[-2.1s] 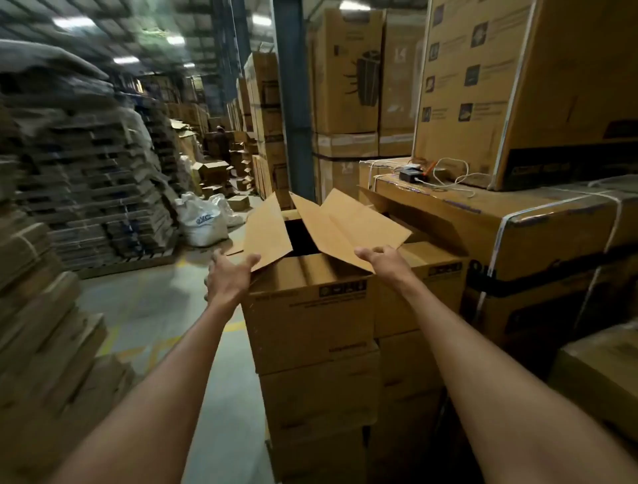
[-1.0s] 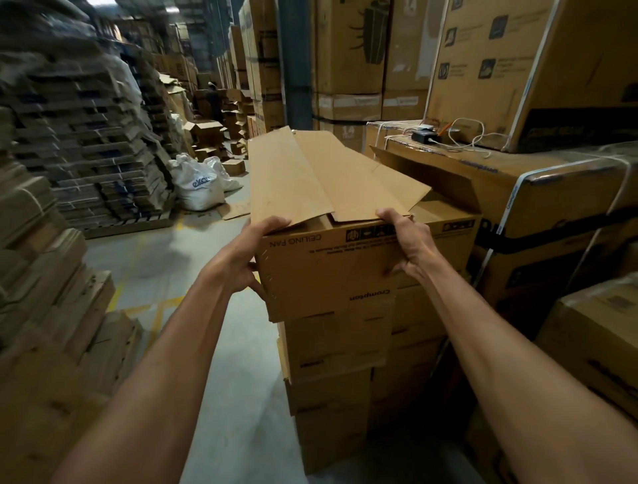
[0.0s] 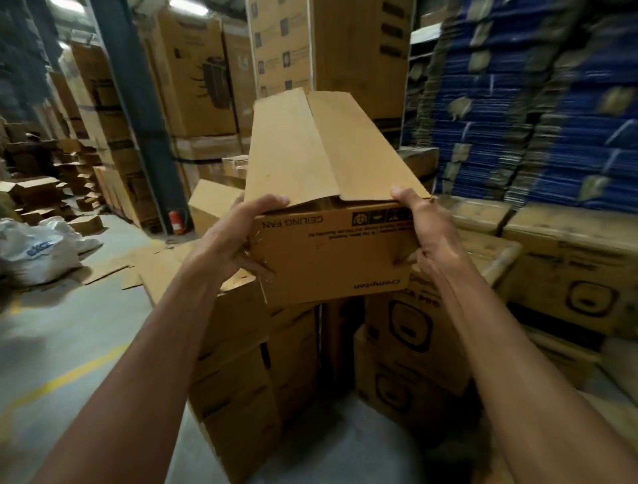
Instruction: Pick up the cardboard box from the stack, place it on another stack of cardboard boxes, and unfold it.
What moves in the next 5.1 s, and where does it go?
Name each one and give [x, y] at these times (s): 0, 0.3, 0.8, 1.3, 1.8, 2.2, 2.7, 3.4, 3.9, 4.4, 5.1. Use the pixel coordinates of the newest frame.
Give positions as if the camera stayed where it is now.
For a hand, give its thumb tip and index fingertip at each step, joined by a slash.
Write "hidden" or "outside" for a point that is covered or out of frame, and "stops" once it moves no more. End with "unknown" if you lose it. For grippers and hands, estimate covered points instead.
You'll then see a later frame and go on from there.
Crompton ceiling fan cardboard box: [331, 200] [419, 197] [420, 208] [431, 211] [447, 219] [450, 218] [448, 217] [458, 195] [440, 202] [442, 212] [450, 217]
left hand: [286, 200]/[272, 205] [378, 194]/[363, 196] [385, 206]/[381, 204] [406, 203]/[401, 203] [423, 212]/[415, 215] [422, 212]/[413, 213] [463, 229]/[470, 196] [448, 190]/[447, 173] [434, 234]/[423, 231] [421, 245]/[428, 244] [448, 210]/[456, 212]
right hand: [393, 183]/[396, 194] [486, 186]/[491, 200] [463, 214]/[479, 223] [463, 212]/[480, 228] [479, 220]/[501, 239] [480, 216]/[501, 237] [448, 268]/[453, 283] [473, 221]/[513, 221] [447, 185]/[443, 159] [425, 228]/[429, 214] [441, 215]/[447, 211]

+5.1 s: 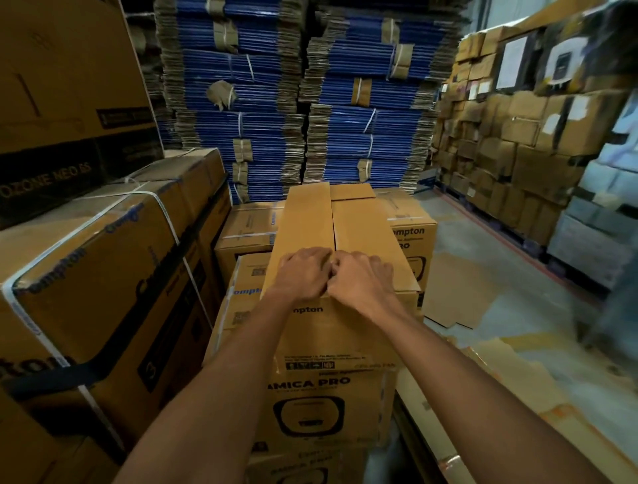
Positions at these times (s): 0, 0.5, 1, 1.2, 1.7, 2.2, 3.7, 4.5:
Crompton ceiling fan cardboard box: [337, 271] [340, 274] [349, 273] [350, 277] [355, 278] [350, 275] [319, 279] [338, 264]
left hand: [328, 260]/[330, 254] [350, 270]/[338, 249] [376, 286]/[362, 263] [377, 286]/[358, 252] [384, 281]/[366, 218] [379, 267]/[386, 245] [237, 265]/[225, 271] [304, 317]/[300, 310]
right hand: [334, 279]/[333, 266] [341, 262]/[344, 249] [352, 250]/[351, 252] [358, 238]/[356, 242] [397, 208]/[391, 215] [383, 236]/[380, 239] [356, 316]/[349, 271] [303, 276]/[322, 288]

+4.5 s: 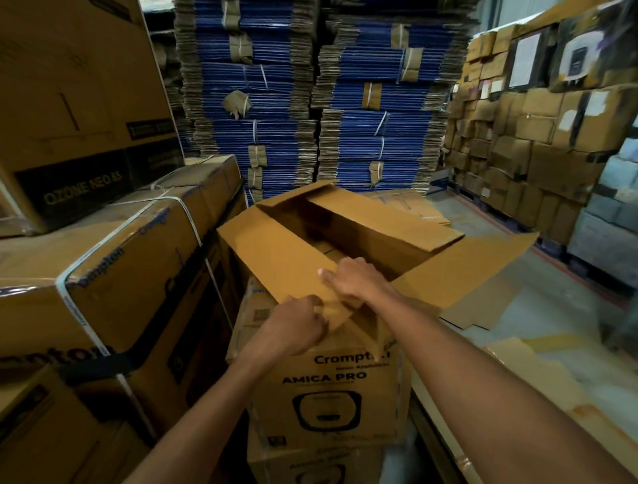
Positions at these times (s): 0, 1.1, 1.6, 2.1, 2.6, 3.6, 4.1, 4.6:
Crompton ceiling fan cardboard box: [354, 259] [370, 267] [368, 268] [358, 279] [345, 271] stops
left hand: [323, 309]/[319, 303] [324, 280]/[302, 261] [263, 272]/[224, 249] [265, 277]/[223, 252] [262, 284]/[215, 255] [263, 257]/[251, 257] [207, 299]/[209, 292] [249, 292]/[249, 285]
right hand: [321, 271]/[339, 283] [351, 303]/[357, 276] [350, 305]/[360, 282] [337, 272]/[351, 284] [344, 208]/[346, 166] [357, 252]/[353, 246] [539, 272]/[524, 273] [469, 317]/[478, 295]

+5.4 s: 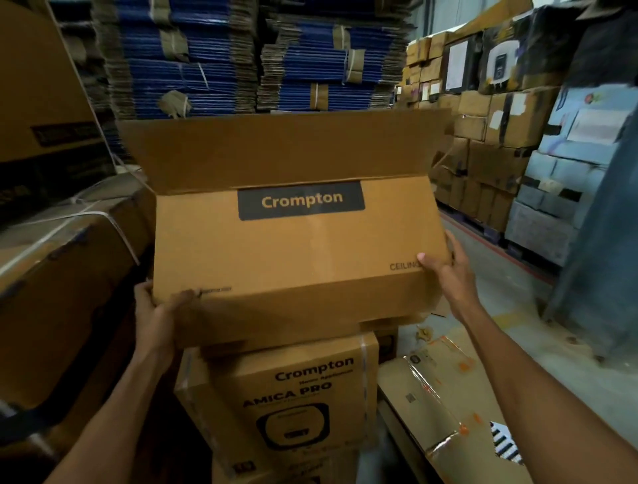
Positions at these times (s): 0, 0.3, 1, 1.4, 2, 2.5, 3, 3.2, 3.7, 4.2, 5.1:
Crompton ceiling fan cardboard box: [299, 239] [304, 274] [304, 270] [289, 261] [290, 256] [286, 240] [279, 241] [275, 237] [290, 240] [274, 254] [270, 271]
left hand: [195, 288]/[165, 278] [185, 267]/[148, 252] [190, 282]/[170, 284] [196, 279]/[162, 263] [241, 284]/[189, 242] [162, 240]/[166, 248] [146, 259]/[148, 270] [144, 258]/[146, 267] [152, 249]/[155, 258] [168, 253]/[184, 247] [242, 303]/[234, 322]
right hand: [418, 252]/[444, 230] [431, 238]/[439, 228] [408, 232]/[424, 241] [371, 251]/[394, 244] [317, 292]/[311, 294] [310, 290]/[307, 280] [348, 258]/[356, 261] [374, 231]/[377, 229] [323, 222]/[338, 223] [304, 204]/[314, 223] [272, 200]/[301, 185]

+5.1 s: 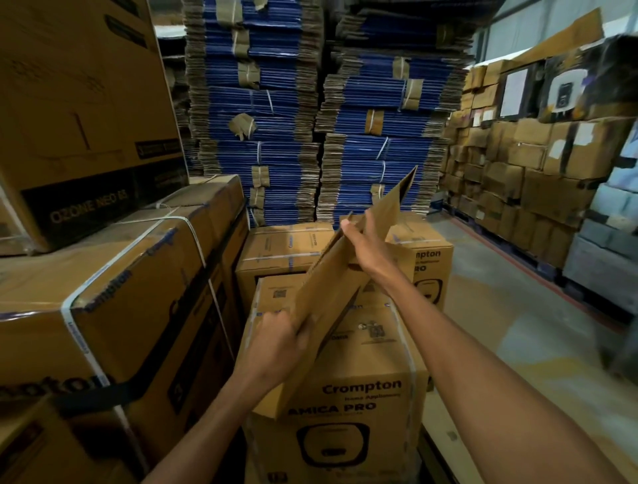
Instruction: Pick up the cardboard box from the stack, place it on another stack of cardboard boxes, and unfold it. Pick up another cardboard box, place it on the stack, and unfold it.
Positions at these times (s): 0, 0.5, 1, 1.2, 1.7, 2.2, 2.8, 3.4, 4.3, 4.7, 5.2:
Crompton ceiling fan cardboard box: [334, 284] [325, 235] [316, 327] [317, 341] [387, 358] outside outside outside stops
left hand: [313, 311]/[304, 328] [265, 243]/[261, 244] [273, 380]/[257, 374] [274, 402]/[259, 395] [332, 416]/[315, 402] outside outside outside outside unknown
right hand: [344, 218]/[368, 206] [312, 279]/[322, 319] [391, 365]/[392, 372] [396, 382]/[400, 384] [476, 415]/[476, 418] outside outside outside outside outside outside

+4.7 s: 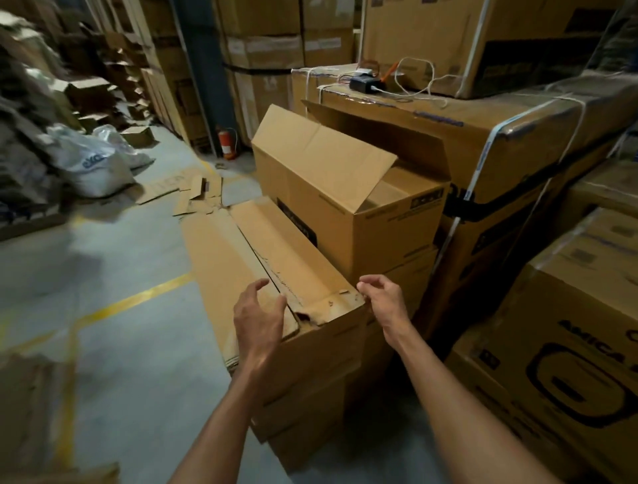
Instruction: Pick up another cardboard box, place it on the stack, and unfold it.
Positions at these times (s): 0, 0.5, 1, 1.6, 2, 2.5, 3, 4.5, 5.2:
cardboard box with torn taped flaps: [274, 294] [265, 299] [275, 357] hidden hidden hidden outside outside outside
left hand: [283, 295]/[267, 280] [249, 341]/[225, 342] [241, 459]/[215, 417] unknown
right hand: [360, 283]/[359, 279] [335, 299]/[348, 298] [375, 341]/[380, 320] unknown

